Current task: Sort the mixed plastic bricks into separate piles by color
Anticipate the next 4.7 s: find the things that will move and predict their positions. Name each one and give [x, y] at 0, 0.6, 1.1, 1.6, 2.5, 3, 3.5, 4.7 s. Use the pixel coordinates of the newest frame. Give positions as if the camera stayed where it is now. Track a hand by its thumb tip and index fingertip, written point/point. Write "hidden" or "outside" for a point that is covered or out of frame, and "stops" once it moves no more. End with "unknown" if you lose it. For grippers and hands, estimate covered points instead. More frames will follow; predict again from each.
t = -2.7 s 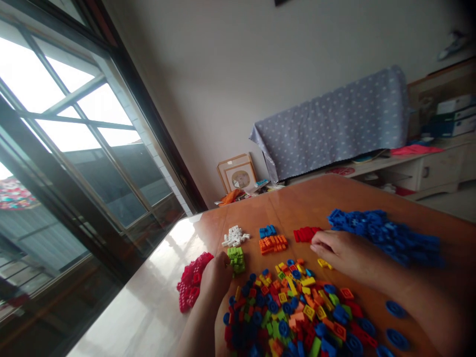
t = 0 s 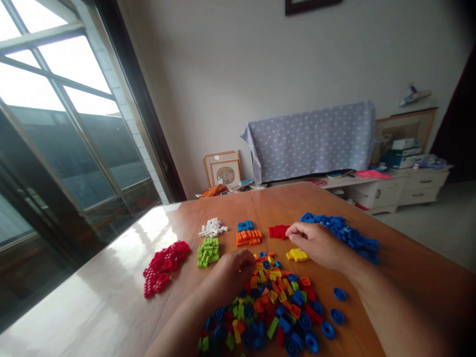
small yellow brick: hidden [271, 259] [302, 241] [301, 246] hidden hidden hidden hidden
left hand: [251, 268]/[255, 271] [259, 267]/[259, 267] [249, 255]/[249, 257] [244, 253]/[245, 256] [240, 249]/[242, 252] [229, 246]/[231, 248] [210, 238]/[213, 238] [207, 260]/[209, 263]
right hand: [290, 237]/[287, 242] [279, 260]/[278, 261] [307, 246]/[300, 240] [306, 248]/[302, 244] [314, 230]/[316, 236] [240, 295]/[238, 271] outside outside/[194, 334]

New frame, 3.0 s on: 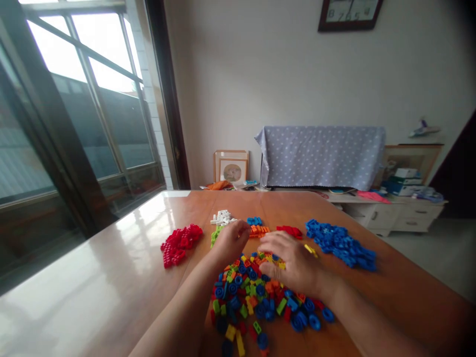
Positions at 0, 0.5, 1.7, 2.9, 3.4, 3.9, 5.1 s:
left hand: [251, 232]/[251, 235] [233, 223]/[234, 224] [225, 243]/[226, 246] [241, 244]/[241, 243] [264, 239]/[259, 241] [252, 230]/[248, 234] [250, 228]/[246, 232]
right hand: [266, 270]/[260, 252] [228, 349]/[208, 331] [232, 341]/[219, 297] [263, 257]/[256, 253] [281, 240]/[280, 237] [307, 243]/[307, 246] [292, 269]/[287, 248]

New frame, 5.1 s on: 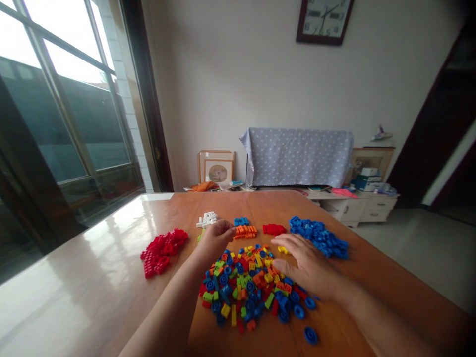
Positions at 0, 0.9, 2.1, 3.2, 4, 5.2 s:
left hand: [237, 230]/[233, 234] [238, 235]/[235, 240] [243, 252]/[243, 255] [236, 249]/[237, 249] [236, 258]/[243, 256] [249, 249]/[252, 246]
right hand: [277, 266]/[273, 246] [278, 303]/[267, 256] [273, 252]/[274, 254] [278, 222]/[283, 229] [260, 275]/[255, 271] [264, 238]/[265, 252]

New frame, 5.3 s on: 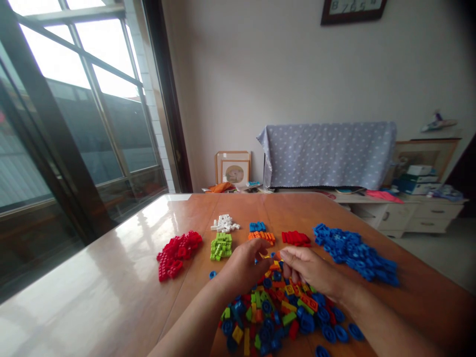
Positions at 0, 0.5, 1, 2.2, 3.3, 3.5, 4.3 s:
small orange brick: [265, 256] [252, 242] hidden hidden hidden hidden hidden
small orange brick: hidden hidden hidden [283, 242] [271, 238] [266, 237] hidden
left hand: [270, 262]/[272, 252] [254, 248]/[253, 244] [245, 249]/[250, 240] [253, 252]/[260, 247] [239, 248]/[243, 247] [241, 249]/[244, 250] [234, 263]/[244, 257]
right hand: [282, 252]/[285, 271] [283, 250]/[279, 259] [289, 260]/[286, 263] [287, 247]/[290, 251] [275, 236]/[274, 241] [271, 241]/[271, 245] [271, 263]/[271, 266]

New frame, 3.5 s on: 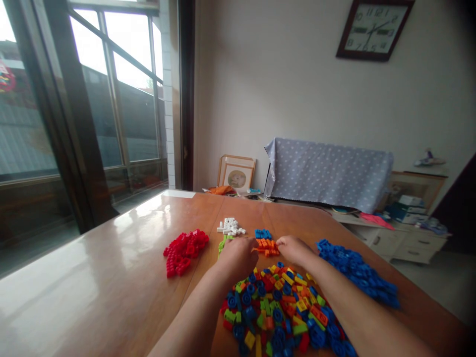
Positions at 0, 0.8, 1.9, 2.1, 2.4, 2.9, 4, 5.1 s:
left hand: [256, 252]/[258, 254] [246, 266]/[255, 262] [239, 237]/[243, 238] [239, 234]/[243, 235] [242, 246]/[243, 251] [232, 274]/[230, 276] [248, 255]/[245, 256] [256, 253]/[255, 257]
right hand: [280, 249]/[279, 253] [282, 270]/[281, 274] [258, 310]/[247, 290] [250, 340]/[233, 307] [268, 309]/[258, 297] [280, 282]/[273, 280] [280, 266]/[275, 265] [287, 260]/[281, 259]

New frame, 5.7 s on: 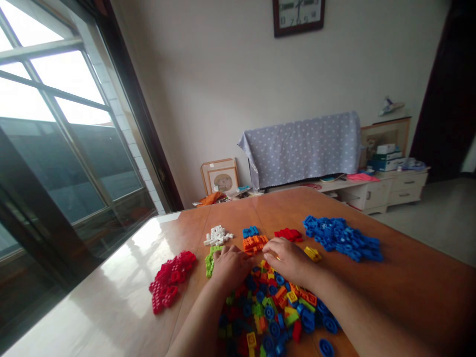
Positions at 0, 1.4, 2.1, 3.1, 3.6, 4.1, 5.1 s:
left hand: [254, 259]/[250, 263] [224, 289]/[225, 291] [221, 286]/[224, 280] [243, 262]/[248, 263] [250, 265]/[254, 263] [251, 261]/[252, 259] [237, 256]/[234, 264]
right hand: [269, 255]/[265, 256] [250, 316]/[241, 301] [259, 275]/[254, 273] [265, 260]/[262, 261] [266, 260]/[262, 261] [266, 259]/[262, 261] [240, 320]/[239, 315]

